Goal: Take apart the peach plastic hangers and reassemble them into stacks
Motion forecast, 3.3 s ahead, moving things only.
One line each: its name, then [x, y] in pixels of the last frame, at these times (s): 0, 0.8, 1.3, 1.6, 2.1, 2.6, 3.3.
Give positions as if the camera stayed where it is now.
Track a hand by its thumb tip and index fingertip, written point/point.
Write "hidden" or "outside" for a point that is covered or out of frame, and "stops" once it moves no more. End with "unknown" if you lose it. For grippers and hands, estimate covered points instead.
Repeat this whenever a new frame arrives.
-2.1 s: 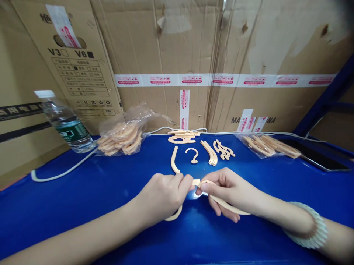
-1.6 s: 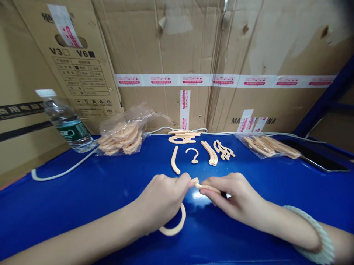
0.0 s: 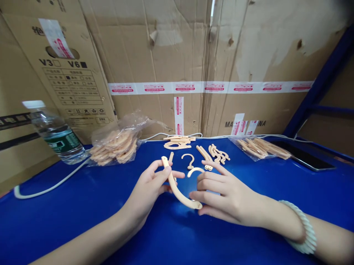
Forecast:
peach hanger arm: [176, 190] [182, 195] [183, 197] [158, 173] [168, 166] [173, 161] [169, 155]
peach hanger hook: [198, 171] [207, 174] [208, 194] [210, 179] [210, 167] [193, 164] [185, 160]
left hand: [174, 164]/[173, 163] [193, 198]/[190, 203] [195, 202]/[188, 205] [188, 196]/[183, 203] [166, 177]/[172, 179] [179, 178]/[180, 173] [176, 172]/[177, 167]
right hand: [200, 210]/[192, 199] [200, 208]/[195, 196] [197, 213]/[194, 202] [200, 188]/[198, 183] [204, 171]/[202, 169] [197, 168]/[192, 167] [224, 163]/[213, 151]

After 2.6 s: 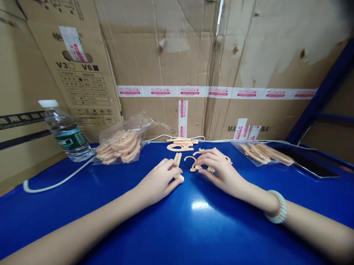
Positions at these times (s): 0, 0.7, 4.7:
peach hanger arm: [176, 163] [172, 157] [169, 165]
peach hanger hook: [196, 166] [187, 162] [187, 162]
left hand: [182, 180]/[183, 175] [179, 173]/[179, 169] [207, 232]/[218, 205]
right hand: [200, 171]/[195, 169] [226, 167]/[216, 154] [198, 141]/[195, 140]

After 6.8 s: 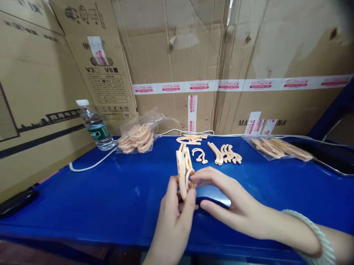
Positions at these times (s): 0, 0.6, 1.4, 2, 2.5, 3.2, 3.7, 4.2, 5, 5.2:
peach folding hanger: [184, 173] [197, 179] [182, 186] [177, 189] [198, 183] [194, 183] [188, 192] [189, 198] [189, 176] [190, 175]
peach hanger end clip: hidden hidden [216, 161] [232, 142] [229, 148] [237, 160] [228, 165] [233, 157] [238, 149] [238, 151]
peach hanger arm: [208, 175] [205, 177] [204, 181] [203, 180] hidden hidden hidden hidden [196, 178] [198, 177]
peach hanger hook: [190, 175] [198, 184] [179, 165] [176, 165] hidden hidden hidden hidden hidden hidden
left hand: [195, 187]/[193, 181] [200, 197]/[196, 183] [173, 178]/[171, 173] [168, 177]/[166, 172] [197, 188]/[199, 185] [212, 171]/[210, 177] [203, 175]/[199, 186] [203, 176]/[201, 187] [199, 159]/[200, 158] [197, 160]/[200, 157]
right hand: [203, 203]/[191, 180] [202, 180]/[205, 179] [209, 168]/[212, 169] [218, 154]/[221, 157] [212, 169]/[214, 165] [213, 168]/[212, 168] [212, 172]/[207, 175] unknown

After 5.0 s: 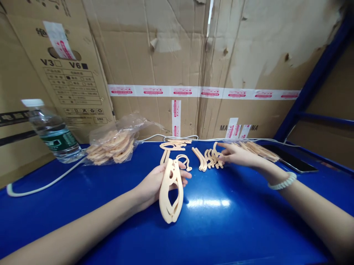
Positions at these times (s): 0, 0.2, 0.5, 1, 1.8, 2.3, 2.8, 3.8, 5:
peach folding hanger: [171, 191] [173, 190] [174, 189] [175, 187] [175, 186] [172, 179] [171, 177] stops
bunch of peach hanger clips: [214, 158] [214, 158] [213, 159] [216, 155] [211, 151] stops
peach hanger arm: [180, 191] [181, 191] [181, 190] [180, 189] [183, 169] [187, 186] [194, 162] [195, 158] [200, 158]
peach hanger end clip: hidden hidden hidden hidden [172, 165] [169, 163] [165, 163] stops
peach hanger hook: hidden hidden hidden hidden [182, 174] [184, 169] [180, 166] stops
left hand: [182, 169]/[184, 168] [180, 171]/[184, 167] [179, 170]/[183, 165] [177, 171]/[183, 162] [180, 168]/[181, 168] [178, 165]/[176, 175] [169, 166]/[172, 173] [170, 165]/[173, 172] [175, 167]/[173, 170]
right hand: [217, 158]/[214, 144] [215, 158]/[214, 146] [215, 160]/[210, 154] [217, 158]/[213, 153] [195, 191]/[187, 195] [201, 185]/[198, 193] [205, 164]/[198, 166] [200, 166]/[192, 164] [199, 174]/[193, 166]

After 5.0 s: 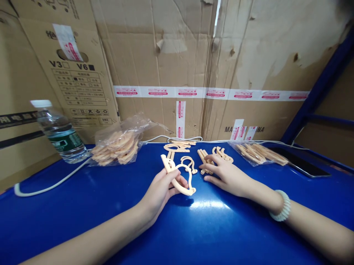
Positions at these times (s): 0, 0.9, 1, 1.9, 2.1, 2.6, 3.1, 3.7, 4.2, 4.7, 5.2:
peach folding hanger: [176, 180] [177, 181] [177, 182] [185, 170] [186, 167] [190, 177] [193, 185] [193, 188] [173, 187] [172, 188] [178, 188]
peach hanger end clip: [171, 165] [172, 166] [174, 166] [191, 178] [203, 178] [218, 194] [223, 206] [215, 203] [229, 144] [224, 155] [229, 159]
peach hanger hook: [187, 169] [187, 169] [188, 169] [198, 187] [196, 189] [180, 197] [179, 211] [180, 219] [179, 196] [188, 177] [187, 172]
left hand: [181, 170]/[180, 172] [185, 179]/[181, 174] [186, 179]/[183, 173] [186, 175]/[189, 168] [184, 173]/[189, 167] [184, 179]/[192, 172] [187, 188]/[184, 189] [188, 190]/[183, 197] [183, 170]/[186, 172] [174, 168]/[174, 167] [178, 169]/[175, 166]
right hand: [205, 177]/[199, 168] [205, 174]/[200, 166] [206, 173]/[199, 162] [209, 172]/[197, 163] [209, 169]/[202, 165] [200, 177]/[200, 187] [197, 187]/[200, 198] [197, 191]/[206, 204] [224, 146]/[221, 148] [228, 157]/[217, 158] [198, 207]/[184, 194]

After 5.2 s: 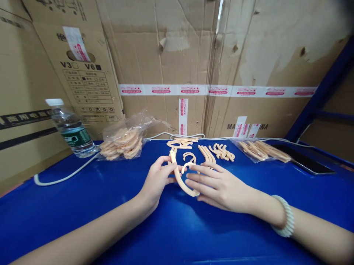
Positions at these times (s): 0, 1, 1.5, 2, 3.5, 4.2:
peach folding hanger: [180, 180] [187, 189] [169, 158] [170, 162] [171, 158] [171, 156]
peach hanger hook: [189, 166] [204, 170] [210, 169] [208, 167] [196, 159] [196, 159]
left hand: [180, 162]/[177, 161] [192, 191]/[191, 196] [182, 173]/[184, 177] [171, 166]/[174, 168] [179, 169]/[180, 166] [179, 168]/[180, 163]
right hand: [198, 198]/[186, 185] [199, 196]/[198, 193] [202, 175]/[202, 173] [203, 172]/[201, 170] [206, 169]/[203, 160] [229, 162]/[216, 156]

